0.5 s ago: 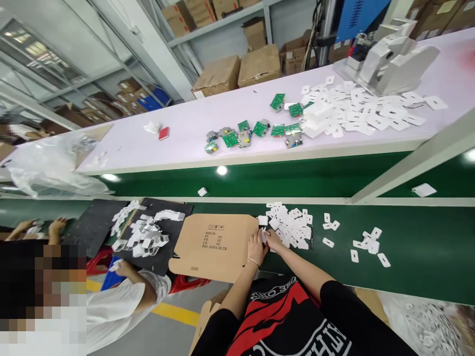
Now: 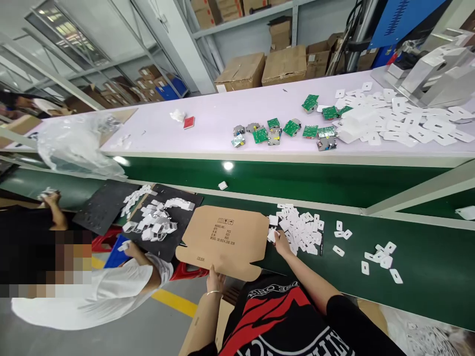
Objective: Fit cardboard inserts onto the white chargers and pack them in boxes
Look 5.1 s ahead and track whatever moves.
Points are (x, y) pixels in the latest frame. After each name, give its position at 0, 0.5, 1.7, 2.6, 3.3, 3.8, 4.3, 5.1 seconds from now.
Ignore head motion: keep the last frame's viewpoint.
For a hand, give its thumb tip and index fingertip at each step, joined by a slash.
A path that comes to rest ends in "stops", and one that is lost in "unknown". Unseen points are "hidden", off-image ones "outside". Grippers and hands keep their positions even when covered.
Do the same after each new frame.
brown cardboard box with lid: (224, 241) (220, 235) (225, 212) (227, 211) (227, 211) (227, 211) (227, 211) (230, 214)
bunch of white chargers: (272, 235) (270, 235) (272, 236) (271, 233) (269, 233) (269, 236) (251, 229) (223, 226)
left hand: (219, 256)/(218, 254) (194, 235)/(205, 227) (249, 204)/(250, 192) (271, 236)/(268, 226) (274, 232)/(274, 229) (270, 243)/(268, 229) (239, 239)/(240, 229) (219, 237)/(216, 228)
right hand: (270, 234)/(272, 234) (270, 235)/(273, 234) (272, 233)/(275, 233) (272, 232)/(273, 232) (270, 231)/(270, 232) (268, 235)/(272, 230) (248, 239)/(254, 220) (225, 235)/(226, 220)

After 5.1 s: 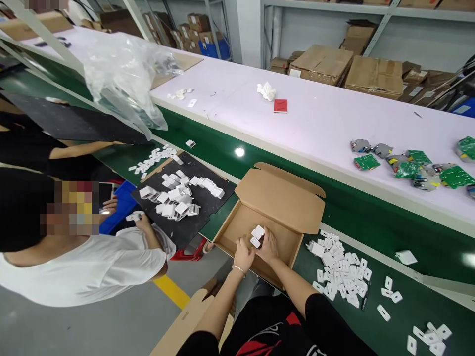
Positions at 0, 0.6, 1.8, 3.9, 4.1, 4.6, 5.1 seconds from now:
bunch of white chargers: (257, 236) (261, 231) (247, 217) (247, 212) stops
left hand: (251, 248)/(248, 236) (258, 238)/(257, 225) (251, 219)/(243, 210) (256, 221)/(252, 218) (280, 240)/(281, 233) (302, 237)/(310, 227) (300, 247)/(301, 237)
right hand: (256, 246)/(260, 229) (272, 273)/(270, 254) (272, 276)/(269, 257) (313, 260)/(318, 242) (309, 256)/(312, 245) (309, 246)/(312, 238) (316, 250)/(317, 235)

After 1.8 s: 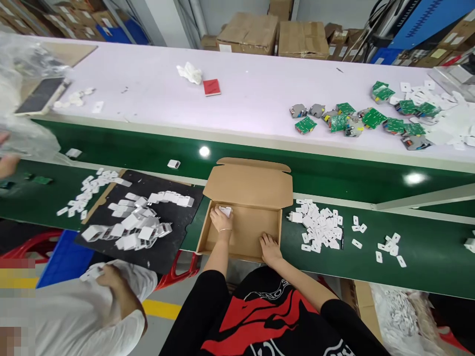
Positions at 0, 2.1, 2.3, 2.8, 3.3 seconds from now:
left hand: (230, 212)/(218, 206) (235, 212)/(230, 210) (263, 220)/(262, 214) (282, 210)/(286, 198) (282, 219)/(281, 210)
right hand: (265, 254)/(258, 239) (296, 226)/(296, 209) (291, 223)/(292, 213) (290, 215)/(290, 207) (296, 216)/(294, 203)

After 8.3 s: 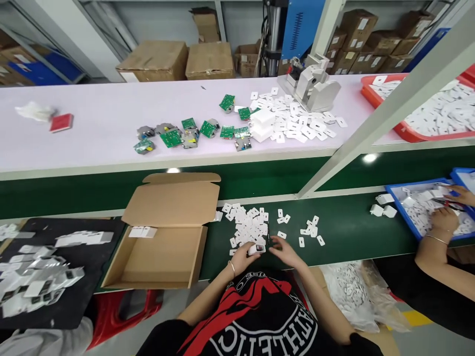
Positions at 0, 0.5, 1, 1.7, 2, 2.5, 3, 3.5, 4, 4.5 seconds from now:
white charger: (257, 249) (238, 255) (237, 257) (248, 256) (245, 251) (240, 243) (213, 242) (213, 242) (220, 241) hidden
small white slotted insert: (282, 234) (282, 231) (282, 231) (254, 247) (249, 244) (242, 240) (250, 239) (248, 242) (251, 243) (254, 244)
left hand: (258, 254)/(258, 248) (253, 247)/(251, 238) (249, 246)/(246, 234) (248, 245)/(255, 243) (244, 245)/(249, 240) (238, 242)/(244, 236) (194, 264)/(190, 264) (214, 251)/(210, 251) (221, 246)/(221, 236) (220, 237)/(220, 231)
right hand: (271, 248)/(271, 238) (282, 230)/(281, 231) (280, 229)/(282, 229) (255, 251)/(251, 243) (249, 244)/(244, 234) (243, 238)/(239, 238) (251, 234)/(252, 235) (248, 239)/(250, 239) (253, 239)/(255, 241) (256, 240)/(258, 242)

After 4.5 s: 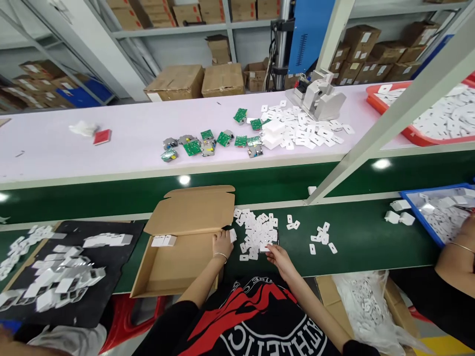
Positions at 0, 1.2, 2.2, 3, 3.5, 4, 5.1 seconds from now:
small white slotted insert: (264, 249) (264, 235) (263, 244) (263, 257) (265, 262) (264, 263) (268, 244)
left hand: (231, 242)/(230, 236) (262, 248)/(270, 239) (261, 244)/(269, 243) (258, 256)/(267, 247) (258, 264)/(270, 249) (258, 261)/(268, 250) (267, 248)/(262, 244)
right hand: (266, 245)/(269, 248) (270, 246)/(268, 231) (268, 242)/(266, 241) (266, 251)/(262, 241) (269, 259)/(264, 243) (262, 265)/(262, 244) (268, 246)/(262, 239)

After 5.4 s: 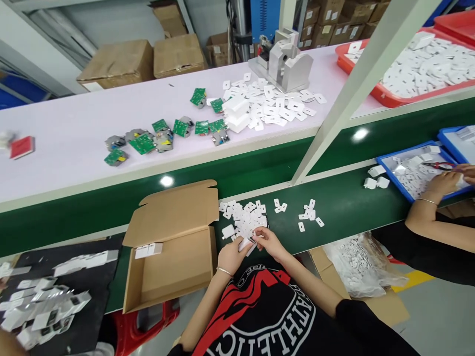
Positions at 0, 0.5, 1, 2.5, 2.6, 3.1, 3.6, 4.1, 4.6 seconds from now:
white charger: (246, 244) (241, 246) (251, 245) (252, 236) stops
small white slotted insert: (284, 207) (284, 207) (288, 213) (255, 231) (256, 232) (256, 228) (254, 231) (255, 231) (258, 242)
left hand: (249, 243)/(244, 245) (245, 242)/(242, 243) (255, 243)/(252, 239) (251, 238)/(253, 230) (251, 238)/(254, 231) (252, 241)/(256, 230) (250, 228)/(258, 231) (252, 231)/(258, 230) (250, 238)/(260, 233)
right hand: (252, 235)/(253, 234) (271, 218)/(273, 212) (282, 217)/(283, 215) (253, 238)/(255, 231) (253, 238)/(256, 231) (256, 239)/(254, 226) (257, 228)/(259, 235) (255, 233)/(253, 228) (259, 236)/(254, 228)

